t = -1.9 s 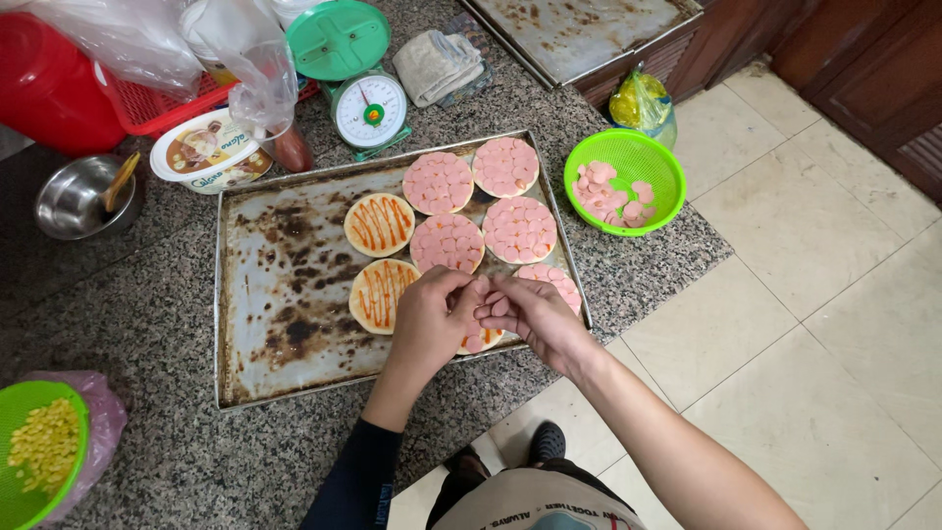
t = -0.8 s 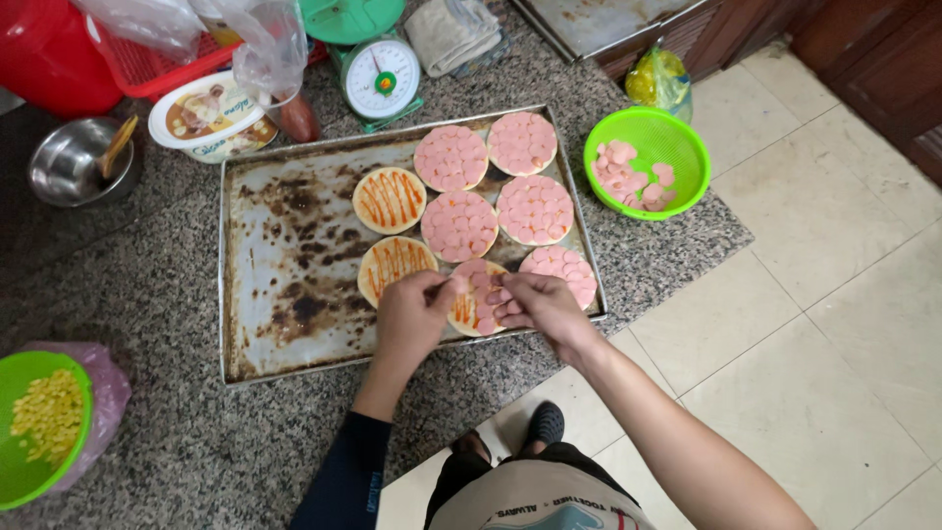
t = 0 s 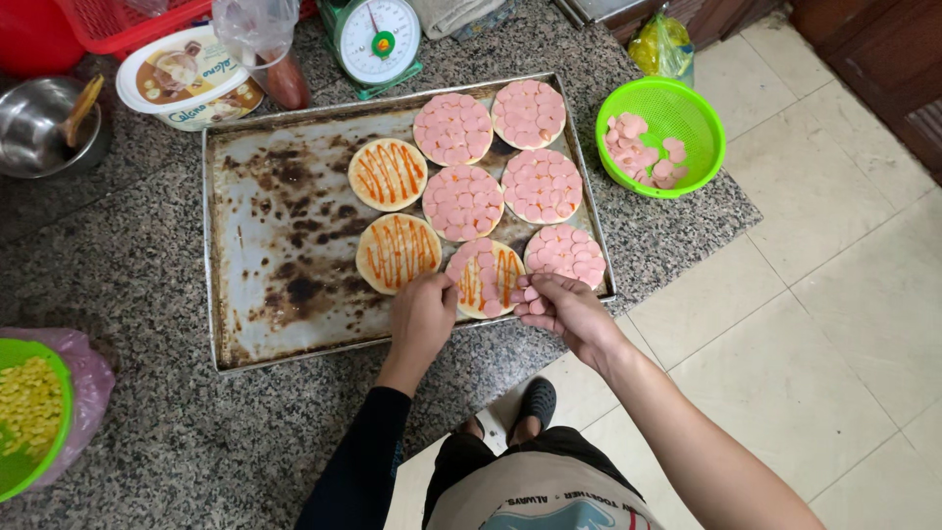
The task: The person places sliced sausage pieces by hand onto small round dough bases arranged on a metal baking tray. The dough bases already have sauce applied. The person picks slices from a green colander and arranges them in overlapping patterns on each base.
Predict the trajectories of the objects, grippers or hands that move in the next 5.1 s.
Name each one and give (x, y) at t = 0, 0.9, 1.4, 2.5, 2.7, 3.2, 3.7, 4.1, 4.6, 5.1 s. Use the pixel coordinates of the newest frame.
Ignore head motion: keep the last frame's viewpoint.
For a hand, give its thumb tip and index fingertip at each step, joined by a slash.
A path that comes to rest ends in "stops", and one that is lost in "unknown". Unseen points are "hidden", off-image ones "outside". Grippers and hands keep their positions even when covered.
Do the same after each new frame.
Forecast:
handful of pink sausage slices: (528, 299) (519, 298) (501, 298) (524, 301) (514, 301) (516, 296) (507, 279) (521, 286) (541, 266) (542, 275)
left hand: (456, 285)/(450, 289) (451, 289)/(438, 293) (485, 294)/(486, 281) (458, 296)/(448, 300) (487, 292)/(482, 282) (508, 298)/(506, 291) (504, 273)/(494, 268) (506, 291)/(514, 270) (458, 288)/(450, 291) (475, 304)/(467, 305)
right hand: (538, 276)/(520, 285) (533, 277)/(514, 277) (515, 268)/(491, 268) (533, 271)/(519, 276) (553, 259)/(514, 272) (526, 278)/(506, 264) (525, 275)/(509, 272) (526, 269)/(517, 283) (552, 257)/(538, 266) (555, 269)/(538, 275)

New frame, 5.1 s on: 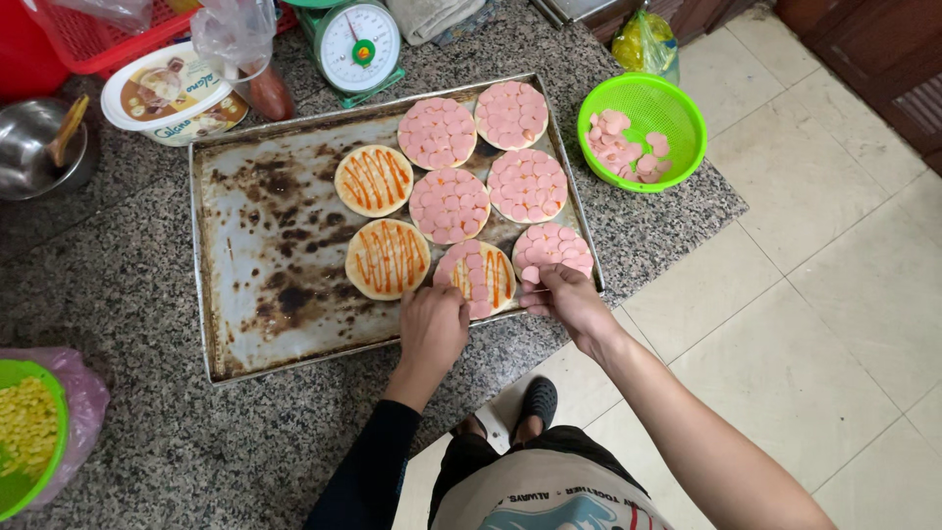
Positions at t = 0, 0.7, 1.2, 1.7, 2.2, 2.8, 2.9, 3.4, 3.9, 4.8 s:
handful of pink sausage slices: (531, 275) (489, 267) hidden hidden hidden hidden hidden hidden hidden hidden
handful of pink sausage slices: hidden hidden hidden hidden hidden hidden hidden (646, 113) (677, 106) (558, 185)
left hand: (465, 307)/(457, 308) (484, 267)/(477, 262) (444, 254)/(443, 257) (451, 257)/(443, 256) (468, 218)/(455, 223) (596, 71)/(593, 63) (592, 71)/(593, 75) (604, 104)/(593, 98) (620, 121)/(607, 111) (564, 170)/(553, 163)
right hand: (544, 269)/(527, 275) (505, 260)/(492, 267) (554, 252)/(539, 257) (549, 245)/(534, 253) (583, 220)/(566, 225) (686, 118)/(679, 109) (663, 111)/(664, 96) (641, 107)/(654, 102) (681, 94)/(669, 97) (567, 179)/(558, 172)

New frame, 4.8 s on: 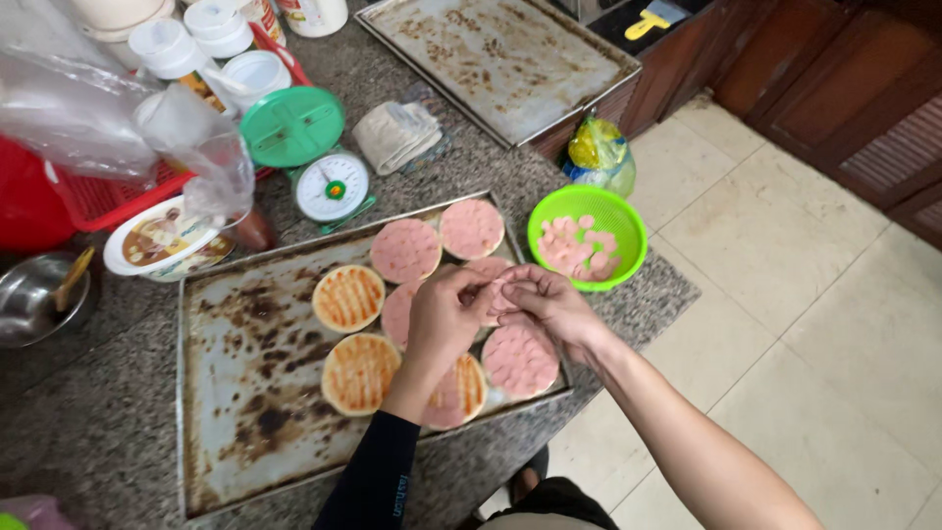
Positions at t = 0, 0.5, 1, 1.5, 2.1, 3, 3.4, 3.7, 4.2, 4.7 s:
handful of pink sausage slices: (502, 293) (451, 354) (456, 363) (498, 369) (500, 372) (477, 361) (487, 359) (491, 364) (476, 374) (460, 370)
left hand: (498, 284)/(489, 279) (440, 341)/(436, 337) (444, 359)/(439, 355) (406, 390)/(400, 392) (430, 391)/(419, 392) (463, 371)/(455, 370) (424, 385)/(417, 381) (440, 402)/(434, 403) (442, 386)/(434, 383) (427, 379)/(426, 369)
right hand: (508, 288)/(501, 281) (457, 355)/(451, 356) (458, 372)/(452, 376) (501, 363)/(490, 362) (504, 373)/(493, 367) (483, 350)/(476, 358) (497, 345)/(488, 352) (501, 353)/(492, 358) (488, 360)/(477, 366) (470, 350)/(457, 360)

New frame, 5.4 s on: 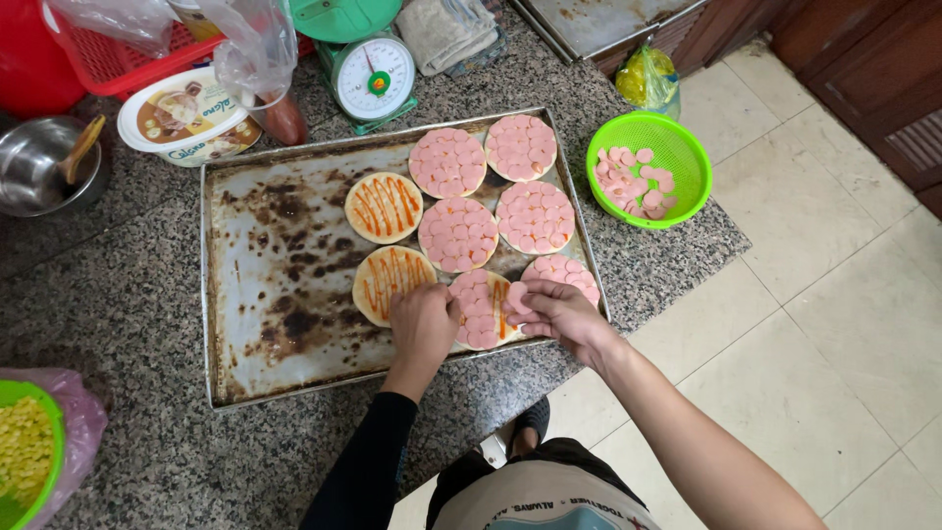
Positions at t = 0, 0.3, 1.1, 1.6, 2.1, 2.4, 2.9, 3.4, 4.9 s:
handful of pink sausage slices: (518, 297) (493, 303) (517, 303) (560, 260) (614, 202) (616, 198) (574, 202) (562, 233) (524, 270)
left hand: (457, 301)/(446, 307) (482, 293)/(479, 280) (457, 314)/(449, 318) (475, 258)/(457, 214) (586, 175)/(573, 114) (619, 205)/(612, 177) (577, 189)/(580, 175) (495, 232)/(481, 232) (527, 262)/(516, 258)
right hand: (528, 297)/(519, 289) (499, 304)/(492, 303) (523, 302)/(516, 295) (568, 260)/(555, 250) (625, 208)/(611, 194) (628, 205)/(617, 194) (579, 198)/(570, 198) (568, 233)/(557, 225) (539, 256)/(525, 266)

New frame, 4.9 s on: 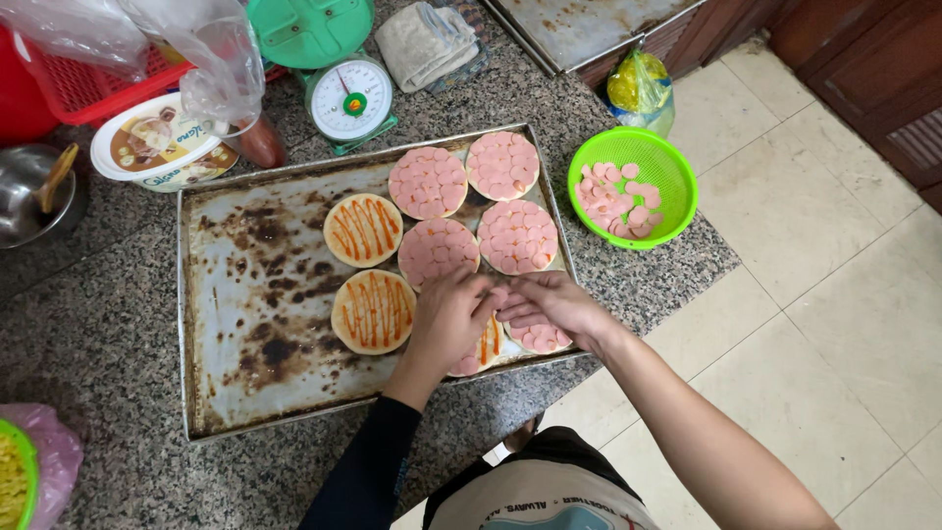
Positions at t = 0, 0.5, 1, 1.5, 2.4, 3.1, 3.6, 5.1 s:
handful of pink sausage slices: hidden hidden hidden hidden (621, 182) (639, 176) (626, 167) (528, 307)
left hand: (500, 294)/(489, 289) (484, 311)/(483, 309) (482, 307)/(472, 307) (515, 277)/(502, 270) (585, 214)/(571, 186) (596, 216)/(589, 188) (606, 208)/(600, 180) (513, 329)/(507, 314)
right hand: (517, 283)/(504, 292) (553, 268)/(534, 278) (558, 277)/(539, 285) (631, 235)/(613, 233) (617, 198)/(610, 161) (637, 170)/(628, 168) (629, 154)/(621, 158) (538, 294)/(520, 296)

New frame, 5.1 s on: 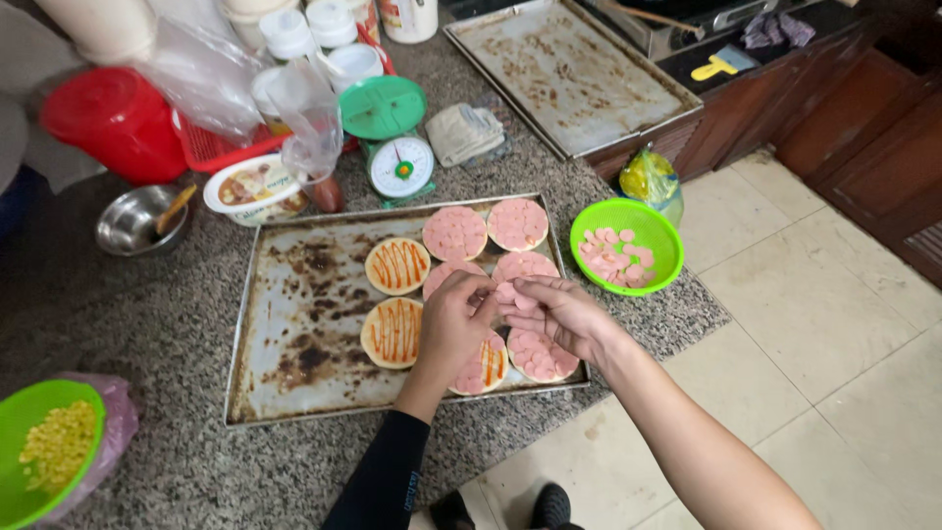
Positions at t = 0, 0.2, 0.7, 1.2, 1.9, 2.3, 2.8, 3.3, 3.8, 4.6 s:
handful of pink sausage slices: (514, 296) (526, 315) (544, 322) (560, 333) (542, 330) (518, 326) (548, 334) (539, 334) (526, 340) (531, 333)
left hand: (497, 296)/(493, 285) (513, 303)/(508, 298) (471, 321)/(465, 318) (487, 336)/(487, 342) (488, 321)/(484, 322) (504, 314)/(495, 316) (492, 350)/(485, 348) (487, 341)/(481, 340) (521, 328)/(526, 313) (489, 321)/(486, 316)
right hand: (521, 284)/(508, 289) (529, 298)/(517, 305) (548, 312)/(535, 314) (565, 326)/(555, 327) (553, 318)/(538, 318) (525, 318)/(511, 315) (556, 327)/(537, 322) (545, 330)/(538, 327) (551, 304)/(518, 320) (535, 324)/(530, 323)

